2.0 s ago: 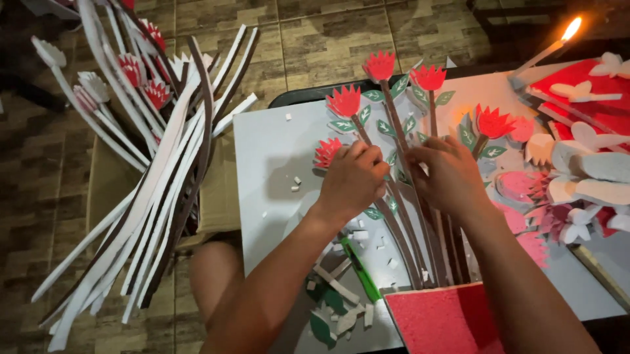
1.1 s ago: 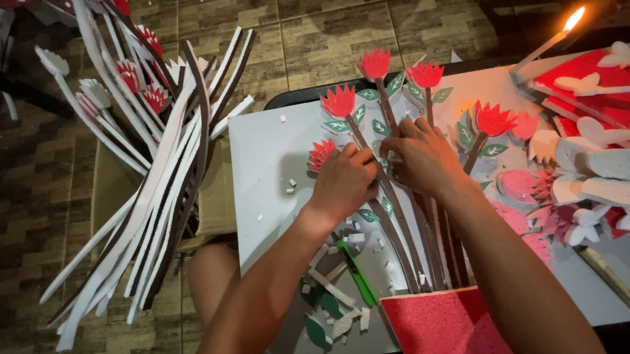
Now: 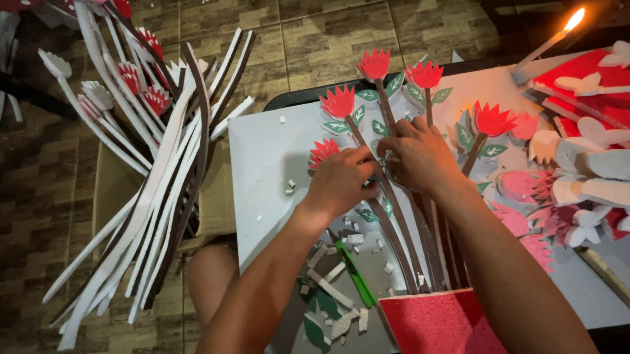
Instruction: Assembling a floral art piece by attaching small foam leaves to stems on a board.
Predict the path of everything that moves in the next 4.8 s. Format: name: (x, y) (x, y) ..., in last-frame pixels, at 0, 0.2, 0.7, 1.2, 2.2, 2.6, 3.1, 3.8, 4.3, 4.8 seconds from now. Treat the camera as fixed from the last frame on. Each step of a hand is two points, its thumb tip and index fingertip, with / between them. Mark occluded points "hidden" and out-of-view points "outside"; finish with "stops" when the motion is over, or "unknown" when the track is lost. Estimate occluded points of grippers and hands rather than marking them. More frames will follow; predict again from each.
small green foam leaf: hidden hidden hidden hidden (367, 171) (367, 170) (365, 171) (366, 171) (365, 171) (354, 162)
left hand: (377, 189)/(369, 177) (378, 184)/(372, 175) (369, 180)/(365, 171) (368, 179)/(362, 169) (371, 176)/(367, 165) (370, 178)/(368, 165) (369, 177)/(370, 165) (369, 178)/(370, 166) (369, 179)/(370, 168) (370, 160)/(374, 149)

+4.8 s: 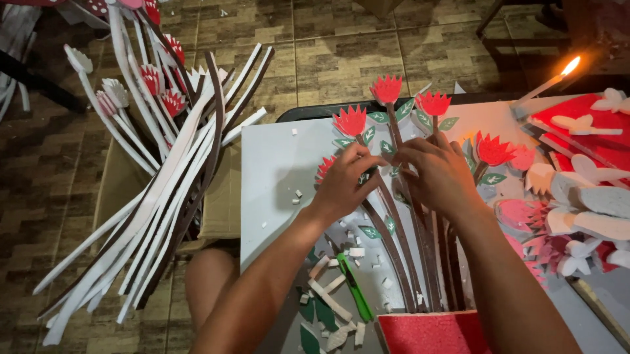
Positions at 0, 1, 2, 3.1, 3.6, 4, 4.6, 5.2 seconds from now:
small green foam leaf: (364, 178) (371, 174) (317, 198) (312, 221) (304, 225) (304, 225) (305, 225) (312, 218)
green utility knife: (352, 286) (352, 286) (352, 286) (344, 261) (332, 261) (333, 258) (333, 254) (342, 265)
left hand: (379, 177)/(384, 167) (388, 177)/(384, 173) (326, 207)/(329, 196) (315, 230)/(321, 216) (314, 229)/(319, 224) (314, 228)/(320, 224) (314, 230)/(320, 225) (313, 228)/(321, 212)
right hand: (408, 176)/(399, 164) (408, 177)/(400, 168) (404, 182)/(392, 172) (341, 277)/(350, 248) (330, 276)/(335, 243) (331, 275)/(333, 242) (333, 267)/(332, 237) (340, 286)/(343, 255)

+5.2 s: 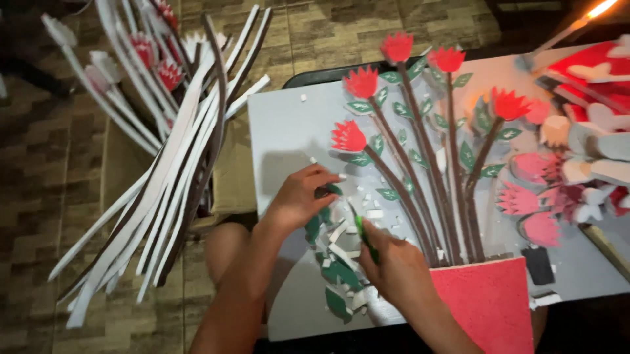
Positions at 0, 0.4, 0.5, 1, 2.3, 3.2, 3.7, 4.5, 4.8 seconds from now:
small green foam leaf: (331, 190) (361, 181) (365, 181) (370, 184) (387, 194) stops
green utility knife: (364, 234) (375, 250) stops
knife with long yellowish handle: (604, 251) (604, 251) (604, 251) (614, 253) (412, 231) (398, 234) stops
left hand: (333, 200)/(340, 184) (367, 194)/(367, 176) (369, 196)/(369, 176) (374, 197)/(373, 181) (379, 206)/(381, 177) (375, 200)/(379, 176) stops
right hand: (364, 254)/(365, 224) (451, 242)/(457, 223) (543, 243)/(554, 225) outside (416, 254)/(405, 231) (396, 259)/(404, 217) (396, 257)/(404, 216) (397, 260)/(403, 220) (397, 265)/(403, 225)

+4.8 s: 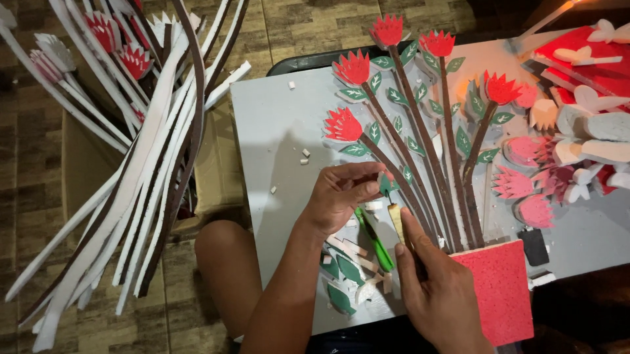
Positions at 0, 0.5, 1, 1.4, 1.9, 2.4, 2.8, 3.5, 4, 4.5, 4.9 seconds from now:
knife with long yellowish handle: (400, 226) (401, 224) (399, 221) (396, 221) (396, 226) (398, 223) (396, 220) (395, 219) (393, 225) (422, 226) (403, 209)
right hand: (401, 255)/(405, 214) (402, 252)/(407, 210) (401, 247)/(405, 206) (398, 248)/(403, 208) (400, 256)/(403, 217) (401, 253)/(406, 210) (399, 249)/(404, 208) (397, 248)/(402, 205) (396, 255)/(399, 215) (427, 248)/(421, 212) (406, 219)/(398, 196)

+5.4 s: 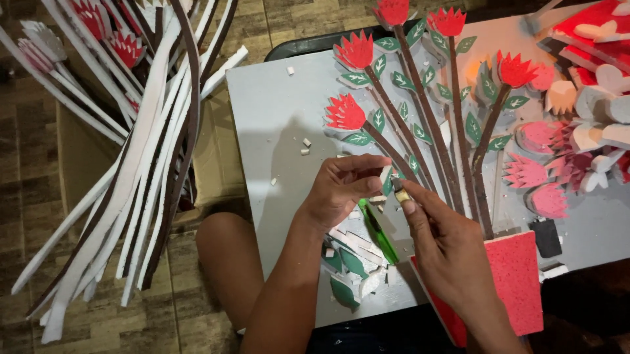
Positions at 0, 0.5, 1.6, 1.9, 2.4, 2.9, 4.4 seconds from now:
knife with long yellowish handle: (405, 201) (401, 201) (401, 215) (400, 210) (399, 209) (402, 213) (404, 214)
right hand: (409, 210)/(402, 187) (407, 212)/(402, 184) (398, 226)/(403, 194) (397, 222)/(401, 191) (397, 220)/(401, 190) (401, 227)/(402, 196) (405, 220)/(401, 196)

